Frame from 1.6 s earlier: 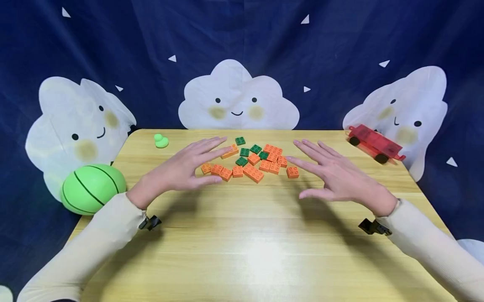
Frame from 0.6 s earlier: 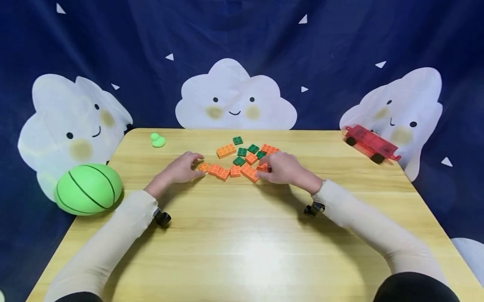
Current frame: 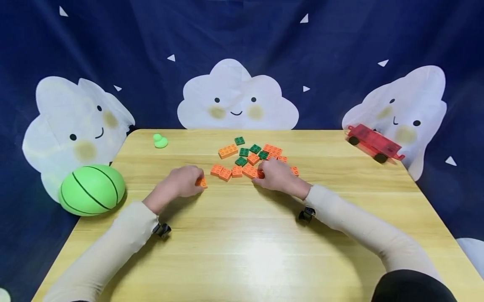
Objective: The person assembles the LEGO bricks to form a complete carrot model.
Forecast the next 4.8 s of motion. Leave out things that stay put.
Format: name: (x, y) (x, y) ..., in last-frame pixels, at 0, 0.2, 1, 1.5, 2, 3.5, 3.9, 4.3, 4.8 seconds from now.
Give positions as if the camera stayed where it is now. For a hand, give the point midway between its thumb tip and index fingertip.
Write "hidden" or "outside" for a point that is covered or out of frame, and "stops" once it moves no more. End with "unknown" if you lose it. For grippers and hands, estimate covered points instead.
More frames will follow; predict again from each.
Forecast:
small light orange square brick: (202, 182) (223, 196) (254, 198) (254, 194) (254, 194) hidden hidden hidden hidden
long orange brick: (251, 171) (251, 171) (262, 167) (265, 168) (259, 176) (254, 192) stops
left hand: (203, 187) (224, 200) (256, 200) (253, 191) (251, 177) (249, 195) (249, 195) (250, 192) (226, 149)
right hand: (257, 181) (258, 179) (266, 169) (268, 172) (261, 179) (257, 197) stops

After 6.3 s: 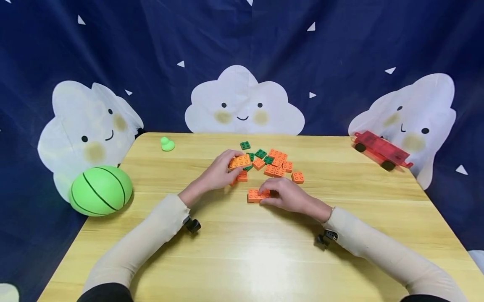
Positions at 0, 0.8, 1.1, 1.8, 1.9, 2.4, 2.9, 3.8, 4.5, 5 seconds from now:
long light orange brick: (240, 161) (245, 188) (246, 190) stops
left hand: (242, 162) (250, 190) (251, 192) (253, 193) stops

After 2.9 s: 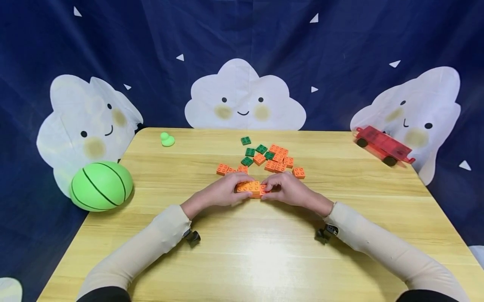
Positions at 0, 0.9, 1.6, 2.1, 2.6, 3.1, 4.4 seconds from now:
right hand: (263, 199) (263, 198) (264, 199) (263, 200) (272, 164) (276, 153) (283, 152)

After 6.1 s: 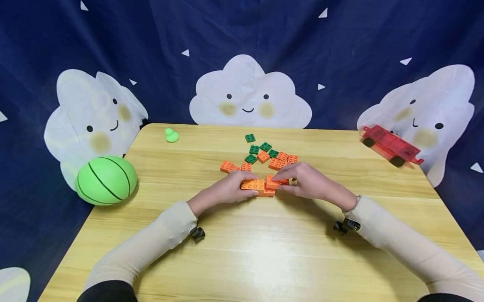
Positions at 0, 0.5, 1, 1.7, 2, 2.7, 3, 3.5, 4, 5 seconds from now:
small orange square brick: (226, 166) (226, 166) (226, 166) (226, 166) (226, 166) (226, 166) (226, 166) (226, 167) (222, 163) (244, 178)
left hand: (259, 189) (260, 190) (260, 190) (259, 190) (259, 189) (259, 189) (252, 173) (228, 168) (226, 165) (248, 180)
right hand: (274, 185) (272, 190) (270, 193) (270, 195) (272, 195) (270, 195) (269, 194) (268, 195) (262, 192) (263, 194)

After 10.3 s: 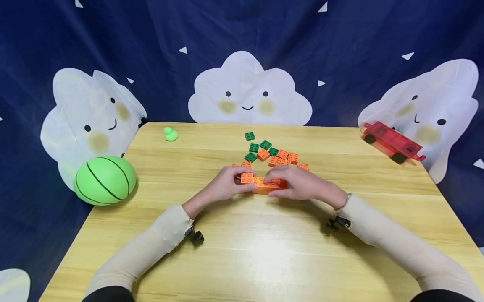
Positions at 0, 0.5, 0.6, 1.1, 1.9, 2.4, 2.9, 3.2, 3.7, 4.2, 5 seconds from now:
small orange square brick: (304, 167) (303, 169) (303, 170) (295, 173) (285, 178) stops
left hand: (256, 182) (265, 183) stops
right hand: (266, 190) (301, 172) (302, 174) (295, 176) (284, 182) (281, 184) stops

